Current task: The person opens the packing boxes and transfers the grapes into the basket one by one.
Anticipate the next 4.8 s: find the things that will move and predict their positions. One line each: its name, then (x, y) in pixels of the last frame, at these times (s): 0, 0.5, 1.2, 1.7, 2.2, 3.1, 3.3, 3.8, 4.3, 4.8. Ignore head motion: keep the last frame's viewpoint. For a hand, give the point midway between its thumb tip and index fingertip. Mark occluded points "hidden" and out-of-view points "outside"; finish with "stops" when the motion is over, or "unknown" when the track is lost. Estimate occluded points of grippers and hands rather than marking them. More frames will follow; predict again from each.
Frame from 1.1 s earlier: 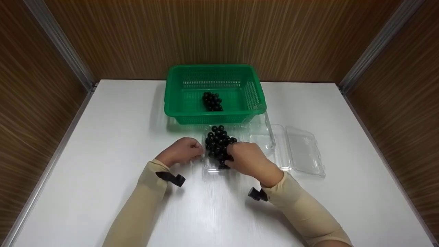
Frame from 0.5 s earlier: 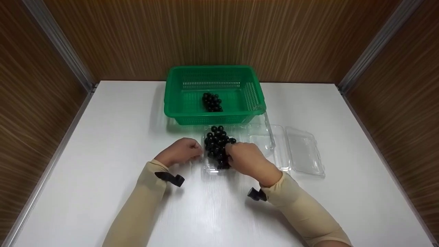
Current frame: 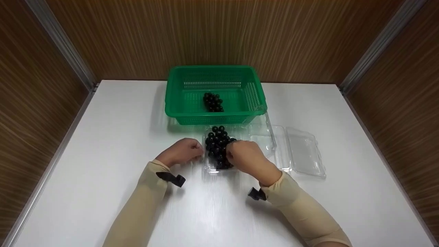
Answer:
large bunch of dark grapes: (219, 146) (219, 146) (218, 145) (221, 147) (222, 149) (225, 147) (226, 143) (231, 139) (231, 136) (230, 132)
right hand: (237, 154) (239, 154) (237, 149) (237, 147) (238, 143) (239, 133) (239, 130) (243, 124) (244, 120) (243, 117)

